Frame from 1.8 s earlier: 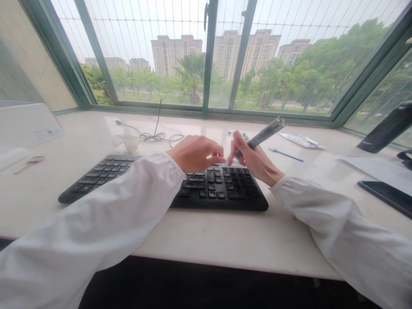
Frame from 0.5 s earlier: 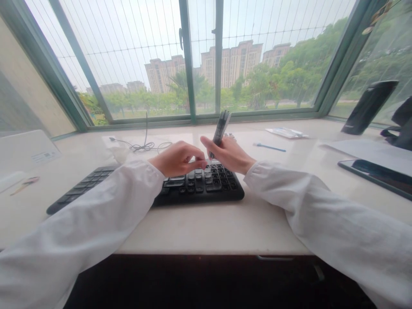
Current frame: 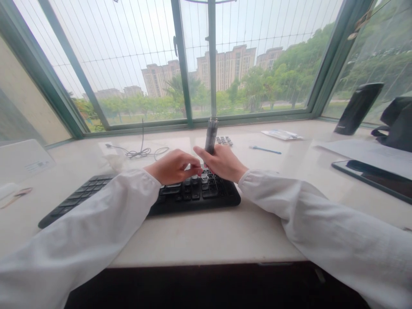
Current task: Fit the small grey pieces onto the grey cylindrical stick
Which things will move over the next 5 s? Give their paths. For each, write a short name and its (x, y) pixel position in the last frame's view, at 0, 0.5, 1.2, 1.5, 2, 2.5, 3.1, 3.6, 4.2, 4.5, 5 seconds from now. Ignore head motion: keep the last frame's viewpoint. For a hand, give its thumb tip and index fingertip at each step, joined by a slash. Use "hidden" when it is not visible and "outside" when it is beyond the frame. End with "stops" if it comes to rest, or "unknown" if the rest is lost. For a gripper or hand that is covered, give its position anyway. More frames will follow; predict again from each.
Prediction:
grey stick-shaped keycap puller: (211, 137) (213, 137) (196, 142) (196, 142) (194, 143) (195, 142) (199, 140) (204, 140) (203, 141) (204, 145) (200, 146)
left hand: (200, 171)/(198, 175) (201, 162)/(200, 166) (203, 168)/(198, 171) (201, 169)/(199, 172) (202, 170)/(202, 172) (203, 172)/(203, 173) (202, 170)/(201, 172) (198, 171)/(202, 174) (198, 175)/(199, 177) stops
right hand: (194, 148)/(209, 167) (194, 147)/(206, 167) (195, 161)/(202, 157) (194, 160)/(201, 159) (195, 160)/(202, 159) (193, 158)/(202, 160) (196, 155)/(205, 159) (198, 155)/(208, 161) (198, 159)/(204, 165) (199, 168)/(204, 166) (196, 168)/(202, 165)

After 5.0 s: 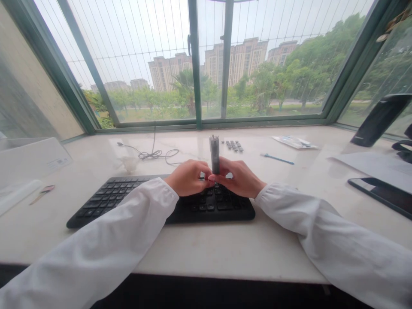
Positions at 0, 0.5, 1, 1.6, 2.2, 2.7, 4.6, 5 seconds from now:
grey stick-shaped keycap puller: (215, 156) (212, 155) (212, 154) (215, 152) (217, 156) (219, 158) hidden (272, 127)
left hand: (214, 182)/(213, 185) (212, 176)/(217, 180) (208, 177)/(215, 179) (210, 176)/(214, 182) (214, 178)/(216, 182) (216, 221)/(228, 178) (214, 191)/(214, 183) (207, 172)/(206, 169)

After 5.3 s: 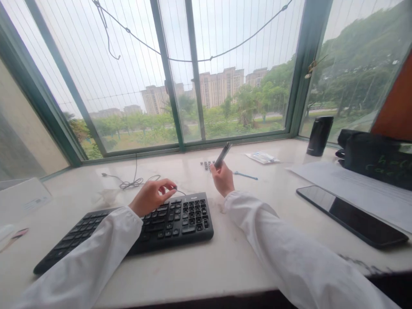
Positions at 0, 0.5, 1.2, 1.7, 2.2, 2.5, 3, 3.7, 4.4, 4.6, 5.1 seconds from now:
grey stick-shaped keycap puller: (222, 156) (232, 157) (229, 156) (228, 156) (226, 156) (226, 156) (219, 159) (207, 166) (199, 174) (199, 180) (199, 182)
small dark grey keycap: (175, 188) (195, 167) (200, 166) stops
left hand: (176, 191)/(175, 190) (196, 169)/(194, 168) (202, 165)/(199, 163) (201, 164)/(200, 160) (203, 165)/(201, 162) (203, 164)/(202, 161) (191, 182)/(189, 178) (185, 253)/(191, 197) (187, 207)/(188, 190) (181, 194)/(181, 194) (184, 204)/(187, 206)
right hand: (212, 165)/(214, 168) (220, 160)/(220, 165) (219, 161)/(218, 166) (218, 161)/(218, 166) (216, 162)/(217, 166) (216, 162)/(217, 167) (200, 168)/(207, 167) (189, 180)/(197, 175) (184, 189)/(194, 188) (183, 192)/(194, 195) (182, 197)/(194, 199)

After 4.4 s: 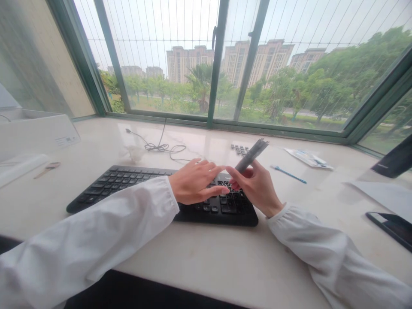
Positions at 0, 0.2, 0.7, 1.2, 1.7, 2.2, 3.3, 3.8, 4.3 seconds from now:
grey stick-shaped keycap puller: (250, 157) (248, 164) (249, 166) (242, 163) (241, 160) (231, 158) (214, 161) (214, 160) (218, 159)
left hand: (229, 192)/(226, 172) (222, 174)/(217, 174) (221, 186)/(222, 188) (229, 195)/(220, 190) (223, 186)/(226, 188) (224, 186)/(221, 188) (219, 185)/(221, 185) (216, 186)/(220, 187) (218, 182)/(221, 183)
right hand: (227, 169)/(236, 171) (224, 173)/(234, 180) (224, 178)/(236, 185) (224, 179)/(230, 183) (226, 176)/(228, 174) (222, 178)/(223, 182) (222, 184)/(227, 186) (224, 186)/(225, 186) (224, 185)/(226, 189)

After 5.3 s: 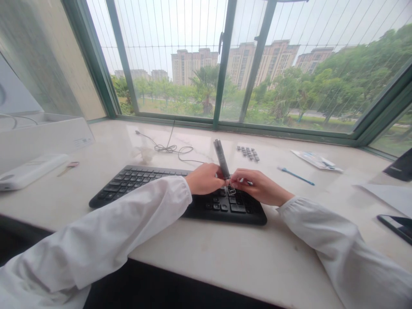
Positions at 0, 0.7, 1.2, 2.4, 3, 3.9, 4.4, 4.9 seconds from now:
grey stick-shaped keycap puller: (222, 160) (221, 160) (224, 161) (227, 164) (230, 161) (235, 161) (238, 165) (241, 168)
left hand: (226, 182)/(224, 184) (226, 182)/(224, 184) (228, 183)/(226, 186) (228, 187)/(234, 188) (225, 188)/(232, 189) (229, 189)/(232, 191) (229, 190)/(226, 191) (230, 212)/(233, 182)
right hand: (231, 184)/(233, 188) (234, 185)/(231, 189) (234, 187)/(233, 191) (236, 190)/(235, 192) (238, 189)/(236, 193) (236, 195)/(237, 195) (233, 188)/(236, 184) (231, 192)/(231, 180)

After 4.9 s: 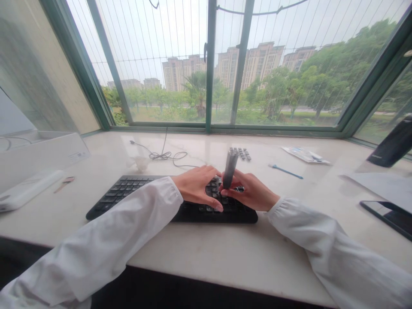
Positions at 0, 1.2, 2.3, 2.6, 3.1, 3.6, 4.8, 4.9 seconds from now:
left hand: (223, 212)/(225, 183) (221, 228)/(230, 183) (222, 228)/(229, 185) stops

